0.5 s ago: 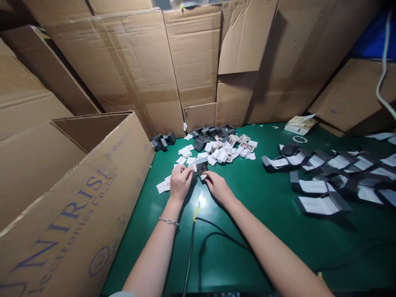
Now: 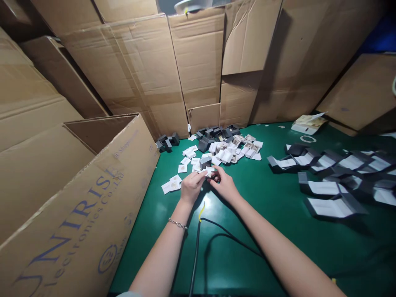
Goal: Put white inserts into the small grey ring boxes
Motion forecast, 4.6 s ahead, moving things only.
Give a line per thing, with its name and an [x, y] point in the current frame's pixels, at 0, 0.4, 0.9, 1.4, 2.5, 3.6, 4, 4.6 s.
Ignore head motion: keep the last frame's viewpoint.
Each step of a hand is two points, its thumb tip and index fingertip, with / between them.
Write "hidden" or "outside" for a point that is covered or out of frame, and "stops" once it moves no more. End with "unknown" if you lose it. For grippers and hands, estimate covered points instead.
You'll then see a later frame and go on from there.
small grey ring box: [207, 165] [206, 163] [206, 163] [206, 163] [209, 170] [215, 173] [218, 174] [218, 176]
white insert card: [209, 172] [207, 170] [212, 174] [209, 179] [211, 179] [217, 175] [218, 178] [219, 179]
left hand: [203, 176]/[207, 172] [204, 177]/[207, 168] [209, 174]/[207, 172] [207, 172]/[208, 176] [203, 179]/[209, 172] [216, 188]/[212, 175] [219, 191]/[210, 179] [220, 193]/[211, 172]
right hand: [209, 180]/[210, 168] [207, 184]/[210, 167] [212, 177]/[211, 170] [211, 189]/[207, 170] [216, 178]/[212, 179] [224, 177]/[217, 174] [223, 179]/[218, 176] [224, 179]/[221, 179]

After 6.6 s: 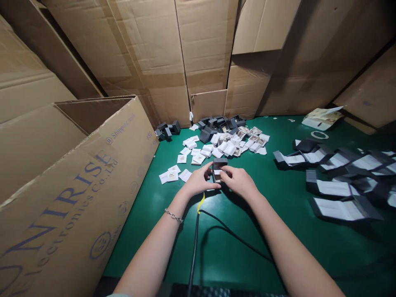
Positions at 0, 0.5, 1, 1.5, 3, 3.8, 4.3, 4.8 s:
small grey ring box: [219, 171] [222, 171] [222, 171] [218, 167] [216, 172] [212, 164] [213, 164] [217, 162]
left hand: [221, 188]/[214, 161] [221, 189]/[217, 162] [222, 189]/[217, 162] [221, 185]/[213, 160] [211, 182]/[217, 171] [211, 180]/[216, 166] [208, 179]/[215, 168] [208, 178]/[214, 161]
right hand: [222, 172]/[218, 172] [223, 171]/[222, 175] [224, 175]/[223, 173] [220, 170]/[219, 169] [210, 182]/[213, 183] [210, 179]/[210, 177] [209, 179]/[211, 178] [213, 177]/[215, 175]

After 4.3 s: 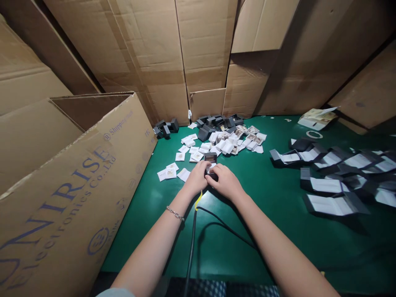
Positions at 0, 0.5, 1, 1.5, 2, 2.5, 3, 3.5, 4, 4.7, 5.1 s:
small grey ring box: [211, 162] [215, 160] [219, 164] [217, 162] [212, 164] [213, 161] [213, 161] [213, 166] [216, 166] [218, 170] [221, 172]
white insert card: [184, 174] [184, 174] [184, 174] [195, 174] [194, 176] [202, 182] [213, 172] [237, 159] [230, 159] [219, 164] [220, 166]
left hand: [206, 176]/[213, 166] [206, 176]/[212, 159] [181, 161]/[180, 161] [188, 158]/[188, 154] [177, 151]/[200, 153] [182, 153]/[209, 153] [189, 153]/[206, 159] [214, 179]/[214, 176] [214, 173]/[215, 176] [219, 177]/[216, 183] [221, 180]/[220, 185]
right hand: [207, 177]/[209, 175] [211, 174]/[213, 173] [215, 173]/[217, 173] [215, 174]/[213, 175] [218, 174]/[209, 172] [198, 191]/[198, 179] [206, 181]/[210, 172] [236, 156]/[235, 158] [227, 161]/[225, 160] [224, 167]/[218, 163] [223, 168]/[217, 164]

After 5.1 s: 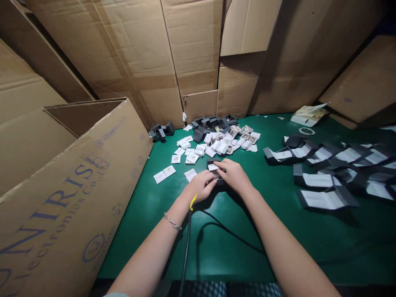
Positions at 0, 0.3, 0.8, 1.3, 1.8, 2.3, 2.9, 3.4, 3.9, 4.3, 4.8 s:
small grey ring box: [215, 172] [213, 171] [214, 171] [214, 172] [215, 170] [216, 171] [218, 169] [225, 166] [214, 162] [212, 152] [212, 152]
white insert card: [213, 167] [211, 166] [211, 166] [212, 166] [214, 168] [217, 176] [220, 177] [224, 172] [219, 169] [215, 167] [215, 167]
left hand: [215, 180]/[215, 185] [215, 179]/[214, 184] [216, 180]/[213, 184] [216, 181]/[215, 186] [218, 183]/[216, 187] [219, 184]/[217, 189] [220, 186]/[219, 189] [180, 164]/[181, 159] [194, 169]/[195, 165] [194, 168]/[194, 166] [195, 167]/[194, 159]
right hand: [218, 168]/[212, 165] [215, 167]/[211, 164] [216, 168]/[215, 166] [215, 167]/[219, 166] [216, 167]/[220, 169] [218, 167]/[222, 171] [217, 167]/[214, 164] [230, 159]/[228, 155] [213, 168]/[217, 152] [231, 156]/[231, 150] [221, 153]/[225, 144]

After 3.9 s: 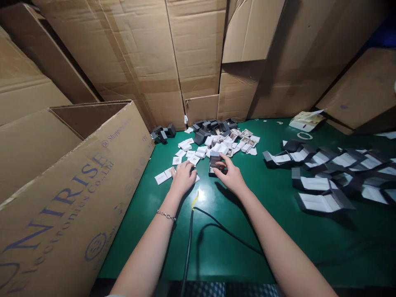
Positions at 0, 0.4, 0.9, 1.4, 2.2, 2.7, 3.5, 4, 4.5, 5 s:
small grey ring box: [215, 164] [215, 154] stops
white folded insert: hidden [225, 150] [223, 150] [218, 155] [200, 169] [202, 168] [205, 170] [207, 169] [207, 165] [212, 166]
left hand: [195, 170]/[196, 167] [195, 169]/[195, 167] [196, 168]/[195, 161] [197, 161]/[202, 162] [189, 164]/[208, 167] [197, 165]/[205, 166] [203, 168]/[206, 170] [206, 170]/[210, 166] [209, 173]/[205, 160] [209, 173]/[208, 161]
right hand: [214, 170]/[218, 154] [231, 158]/[231, 153] [221, 155]/[225, 147] [218, 166]/[225, 152] [205, 179]/[205, 163] [208, 177]/[206, 162] [206, 177]/[202, 162] [208, 175]/[204, 163] [208, 171]/[209, 159] [208, 173]/[211, 159]

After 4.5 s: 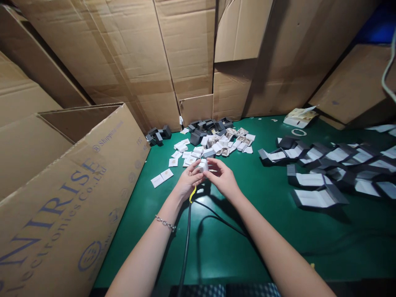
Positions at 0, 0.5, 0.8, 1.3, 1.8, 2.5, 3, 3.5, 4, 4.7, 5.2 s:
small grey ring box: [209, 153] [209, 153] [209, 153] [209, 153] [209, 153] [209, 153] [209, 153] [209, 153] [209, 153] [202, 171] [200, 172]
white folded insert: [203, 166] [208, 167] [208, 170] [207, 166] [207, 165] [206, 165] [205, 168] [207, 168] [221, 163] [214, 174] [214, 176]
left hand: [205, 174]/[201, 160] [205, 174]/[203, 162] [205, 171]/[206, 172] [203, 169]/[203, 171] [208, 172]/[207, 172] [206, 172]/[206, 176] [206, 172]/[204, 177] [209, 176]/[211, 178] [210, 183]/[213, 171] [199, 172]/[193, 164] [202, 182]/[200, 158]
right hand: [204, 172]/[205, 160] [204, 174]/[207, 159] [208, 175]/[205, 159] [205, 173]/[207, 160] [207, 170]/[209, 160] [204, 172]/[207, 161] [204, 176]/[204, 163] [206, 170]/[207, 161] [217, 166]/[219, 159] [213, 177]/[209, 169] [214, 179]/[209, 172]

